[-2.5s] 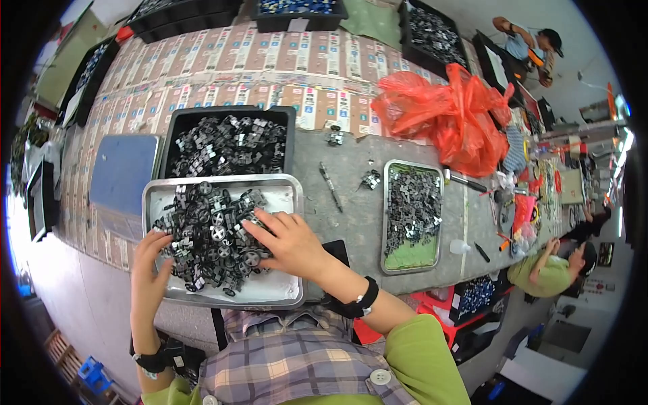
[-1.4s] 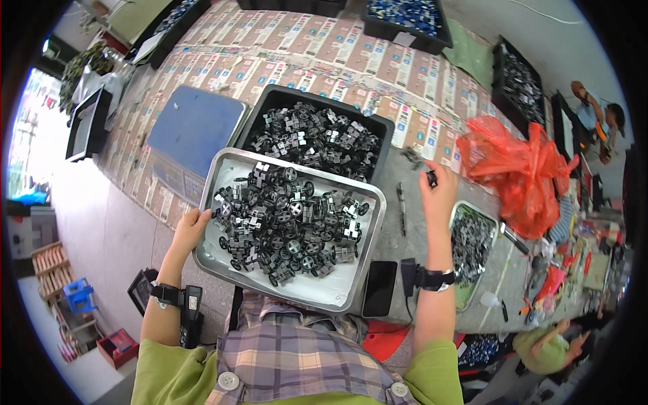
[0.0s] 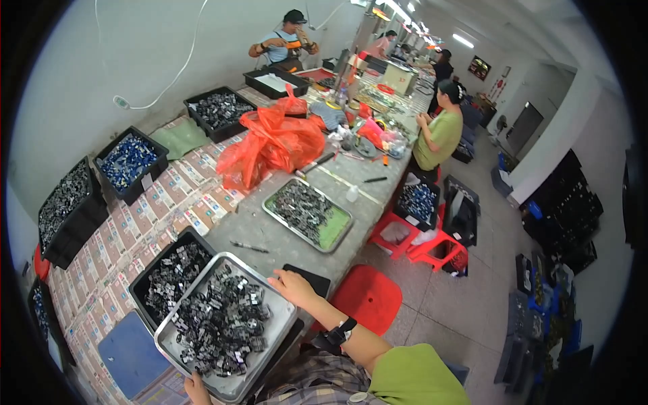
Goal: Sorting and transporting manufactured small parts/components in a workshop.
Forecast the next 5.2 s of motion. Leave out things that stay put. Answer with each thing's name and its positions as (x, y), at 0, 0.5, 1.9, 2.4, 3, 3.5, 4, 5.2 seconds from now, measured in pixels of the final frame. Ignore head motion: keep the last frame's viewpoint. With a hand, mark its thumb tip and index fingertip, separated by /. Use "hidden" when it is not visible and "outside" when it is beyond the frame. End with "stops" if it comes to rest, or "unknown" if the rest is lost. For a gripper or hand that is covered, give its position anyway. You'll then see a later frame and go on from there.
metal tray of black parts: (227, 326) (278, 329) (512, 273) (534, 251) (537, 218) (526, 187) (511, 159) (441, 110)
left hand: (194, 370)/(197, 378) (205, 359)/(207, 367) (500, 256)/(492, 258) (522, 241)/(517, 244) (529, 212)/(525, 215) (519, 188)/(517, 192) (507, 163)/(506, 166) (449, 119)/(447, 120)
right hand: (266, 282)/(273, 271) (359, 313)/(360, 311) (529, 300)/(528, 303) (548, 269)/(546, 272) (550, 231)/(549, 233) (537, 191)/(536, 192) (519, 160)/(518, 160) (466, 115)/(465, 116)

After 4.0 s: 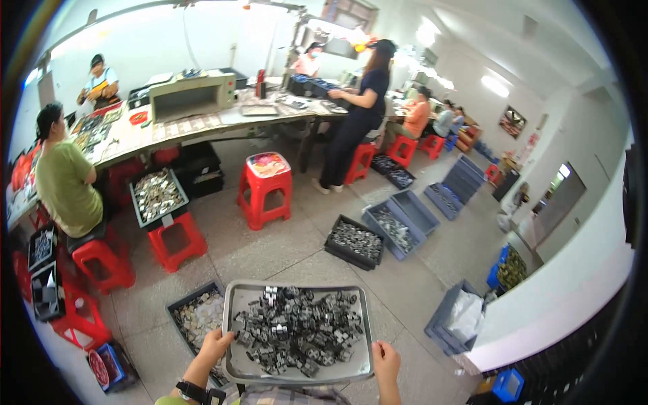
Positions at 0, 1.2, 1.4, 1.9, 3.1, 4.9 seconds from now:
metal tray of black parts: (298, 332) (214, 126) (212, 123) (209, 123) hidden hidden
left hand: (231, 334)/(232, 339) (187, 161)/(188, 164) (187, 148)/(188, 152) (180, 140)/(176, 146) (287, 174)/(284, 178) (442, 236)/(444, 239)
right hand: (374, 344)/(377, 344) (270, 152)/(271, 154) (265, 140)/(267, 142) (253, 139)/(256, 142) (326, 214)/(329, 220) (490, 226)/(488, 228)

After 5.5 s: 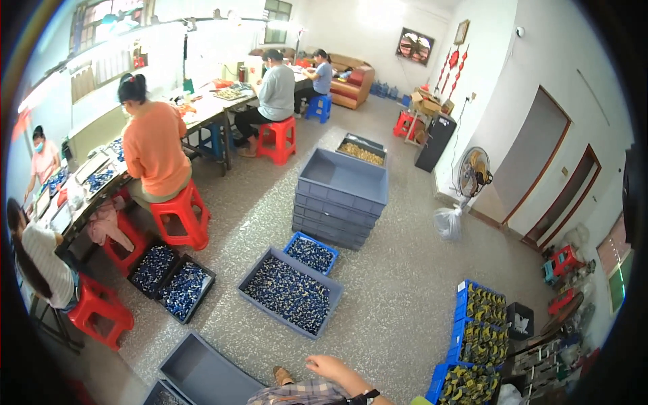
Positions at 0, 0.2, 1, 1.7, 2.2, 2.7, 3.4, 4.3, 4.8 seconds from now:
left hand: outside outside (185, 300)/(192, 304) (300, 350)/(306, 346) outside/(354, 404) outside unknown
right hand: (308, 367)/(309, 361) (294, 337)/(296, 333) (216, 236)/(217, 236) (190, 294)/(187, 295) outside unknown

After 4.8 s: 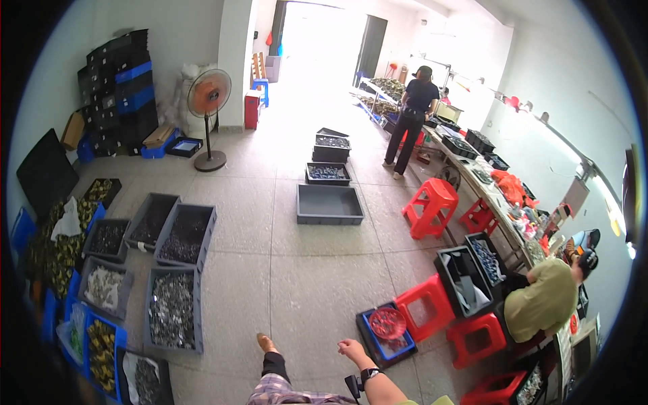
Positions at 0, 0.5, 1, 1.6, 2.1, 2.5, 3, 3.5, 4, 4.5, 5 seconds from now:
black bin of tan parts: hidden hidden hidden (322, 141) (322, 141) (322, 141) (322, 141) (322, 141) (329, 152) (330, 141) (323, 115)
left hand: (227, 398)/(229, 399) (204, 260)/(206, 262) (213, 202)/(214, 205) (248, 129)/(249, 131) (274, 108)/(273, 110) (310, 115)/(310, 117) (314, 137)/(312, 140) (310, 128)/(310, 129) (311, 133)/(310, 134) (307, 125)/(305, 127) (312, 111)/(312, 114)
right hand: (338, 345)/(339, 349) (342, 282)/(341, 286) (292, 162)/(292, 165) (311, 143)/(310, 145) (313, 124)/(312, 126) (319, 134)/(321, 138) (322, 145)/(322, 148) (319, 145)/(321, 148) (323, 154)/(323, 157) (324, 144)/(325, 146) (313, 118)/(311, 120)

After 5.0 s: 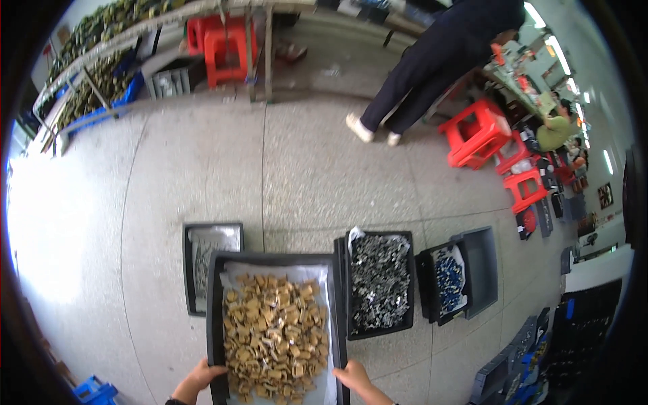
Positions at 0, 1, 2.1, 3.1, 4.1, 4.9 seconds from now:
black bin of tan parts: (276, 334) (511, 394) (579, 311) (590, 259) (592, 238) (588, 208)
left hand: (227, 371)/(225, 364) outside (570, 309)/(567, 306) (584, 252)/(582, 250) (588, 233)/(586, 232) (585, 209)/(583, 208)
right hand: (332, 371)/(339, 372) outside (565, 344)/(561, 345) (583, 280)/(581, 282) (589, 254)/(588, 255) (587, 222)/(586, 223)

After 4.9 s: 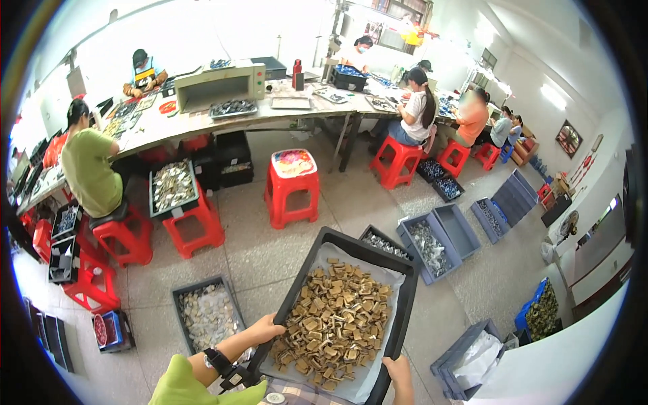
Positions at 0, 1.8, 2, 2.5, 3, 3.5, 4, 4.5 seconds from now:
black bin of tan parts: (337, 319) (325, 112) (322, 111) (301, 95) (293, 99) stops
left hand: (284, 331)/(286, 323) (307, 115)/(303, 119) (306, 112)/(301, 117) (298, 94)/(298, 104) (299, 92)/(291, 102) (297, 85)/(285, 89) stops
right hand: (385, 360)/(386, 359) (338, 101)/(334, 112) (332, 103)/(326, 109) (317, 98)/(316, 102) (308, 103)/(307, 107) (308, 103)/(306, 110) (303, 101)/(292, 95) (302, 107)/(291, 101)

